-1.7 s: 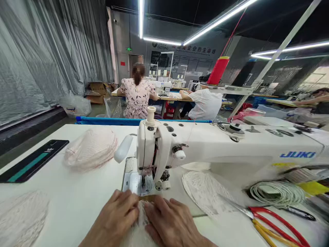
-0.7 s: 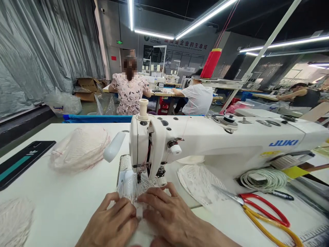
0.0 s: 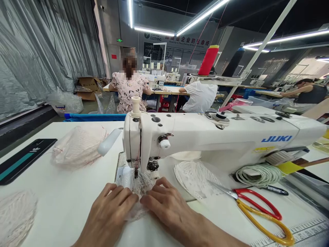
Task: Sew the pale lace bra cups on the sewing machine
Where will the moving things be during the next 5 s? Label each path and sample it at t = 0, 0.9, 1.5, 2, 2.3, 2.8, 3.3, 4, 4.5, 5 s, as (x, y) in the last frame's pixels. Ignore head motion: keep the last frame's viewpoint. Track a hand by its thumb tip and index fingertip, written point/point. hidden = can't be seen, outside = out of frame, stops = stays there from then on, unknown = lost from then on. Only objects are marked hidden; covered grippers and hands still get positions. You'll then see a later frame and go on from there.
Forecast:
pale lace bra cup: (138, 194) (138, 191) (137, 191) (136, 189) (136, 189) (136, 189) (134, 186) (133, 175) (130, 173) (124, 162)
right hand: (149, 198)/(146, 209) (152, 220)/(160, 232) (147, 230)/(161, 232) (144, 222)/(152, 219) (148, 217)/(155, 223) (150, 218)/(157, 225) (141, 245)/(147, 208) (139, 206)/(144, 181) (141, 205)/(147, 187) (139, 203)/(148, 188)

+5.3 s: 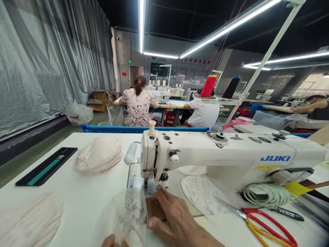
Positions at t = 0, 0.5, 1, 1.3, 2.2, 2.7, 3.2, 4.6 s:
pale lace bra cup: (134, 197) outside hidden hidden hidden hidden hidden hidden
right hand: (143, 227)/(153, 206) (150, 246)/(146, 237) outside unknown

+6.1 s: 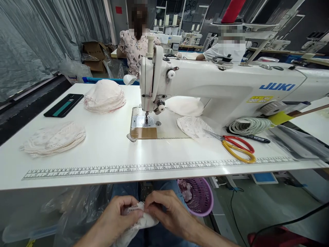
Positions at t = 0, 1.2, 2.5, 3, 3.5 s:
pale lace bra cup: (138, 221) (140, 219) (147, 138) (145, 123) (143, 119)
left hand: (145, 209)/(139, 217) (144, 206)/(140, 219) (140, 129)/(146, 132) unknown
right hand: (149, 207)/(145, 214) (146, 212)/(148, 204) (153, 132)/(152, 135) (149, 133)/(151, 129) (150, 131)/(151, 129)

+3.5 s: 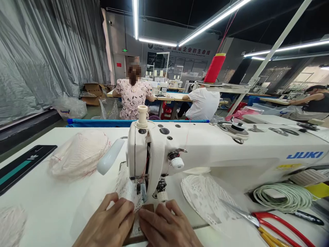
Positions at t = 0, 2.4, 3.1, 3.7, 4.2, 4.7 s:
pale lace bra cup: (129, 198) (132, 203) (129, 201) (128, 198) (127, 190) (127, 189)
right hand: (140, 245)/(141, 221) (141, 229)/(144, 207) outside/(144, 233) outside/(145, 230) outside/(143, 213) (143, 242)/(142, 210)

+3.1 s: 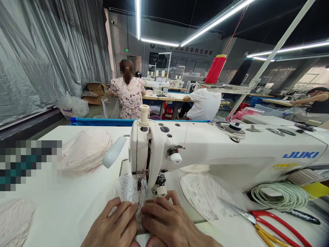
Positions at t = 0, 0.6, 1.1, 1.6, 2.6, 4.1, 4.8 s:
pale lace bra cup: (131, 196) (130, 192) (129, 186) (129, 184) outside outside outside
left hand: (137, 226)/(138, 225) (140, 227)/(140, 207) (132, 222)/(143, 206) (143, 225)/(141, 206) (119, 233)/(131, 221) outside/(120, 243) outside
right hand: (144, 239)/(145, 225) (144, 241)/(145, 223) (145, 237)/(144, 207) (144, 232)/(143, 204) outside/(143, 211) outside/(161, 243) outside

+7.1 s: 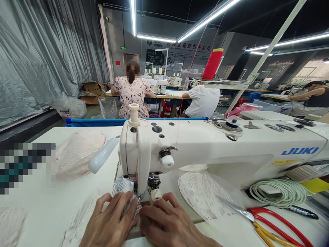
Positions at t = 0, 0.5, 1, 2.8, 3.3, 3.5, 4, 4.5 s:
pale lace bra cup: (109, 204) (108, 197) (108, 189) hidden hidden hidden hidden hidden
pale lace bra cup: (205, 194) (205, 194) (205, 194) (206, 192) outside outside outside outside
left hand: (131, 214)/(139, 200) (125, 201)/(136, 196) (125, 195)/(140, 189) unknown
right hand: (147, 222)/(144, 224) (142, 217)/(141, 222) (143, 207)/(138, 210) (173, 212)/(182, 200) outside unknown

